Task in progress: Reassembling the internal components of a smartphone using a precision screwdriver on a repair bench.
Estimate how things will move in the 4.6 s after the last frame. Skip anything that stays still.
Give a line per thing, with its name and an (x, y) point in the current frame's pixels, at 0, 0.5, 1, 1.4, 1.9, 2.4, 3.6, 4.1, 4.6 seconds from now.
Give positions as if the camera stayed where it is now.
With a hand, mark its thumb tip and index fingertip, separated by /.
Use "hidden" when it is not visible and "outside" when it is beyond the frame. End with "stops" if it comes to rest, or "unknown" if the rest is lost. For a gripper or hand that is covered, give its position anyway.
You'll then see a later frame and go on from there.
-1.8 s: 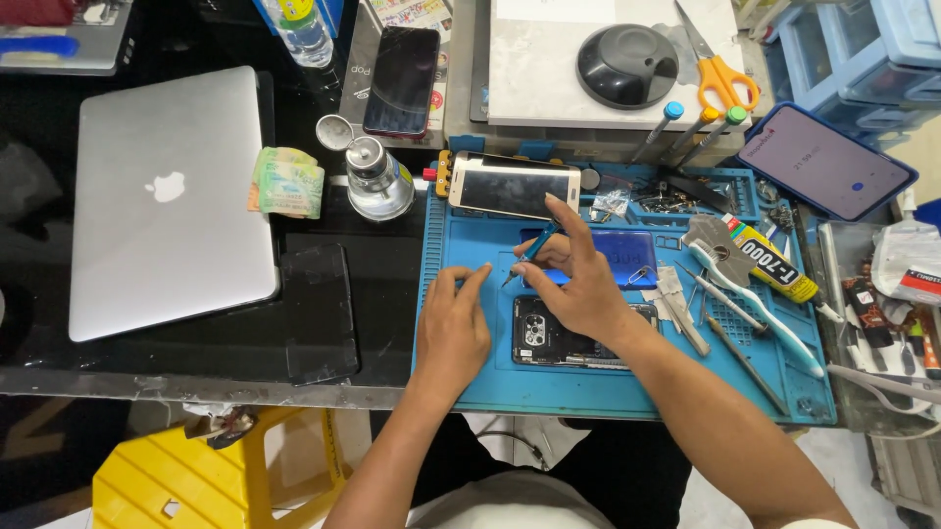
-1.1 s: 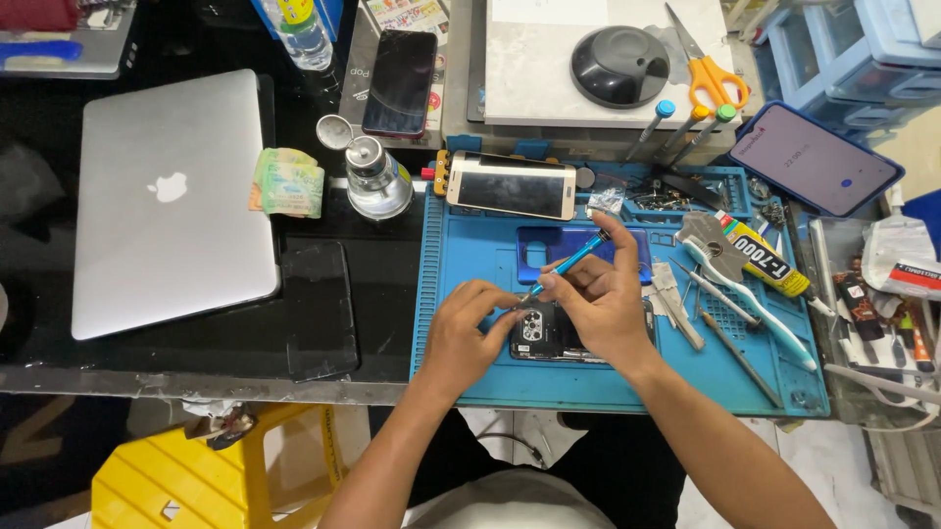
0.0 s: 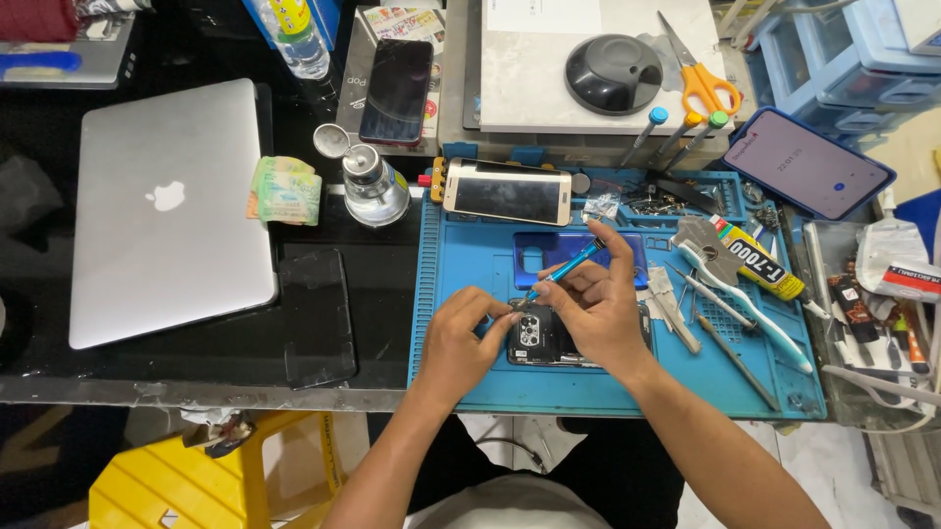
blue precision screwdriver: (565, 269) (565, 269) (564, 271) (563, 274) (597, 317) (579, 323) (568, 344) stops
right hand: (544, 290)/(597, 224) (542, 290)/(594, 224) (540, 295)/(595, 228) (539, 297)/(593, 232) (571, 337)/(625, 280) (557, 336)/(593, 290) (571, 344)/(568, 330) stops

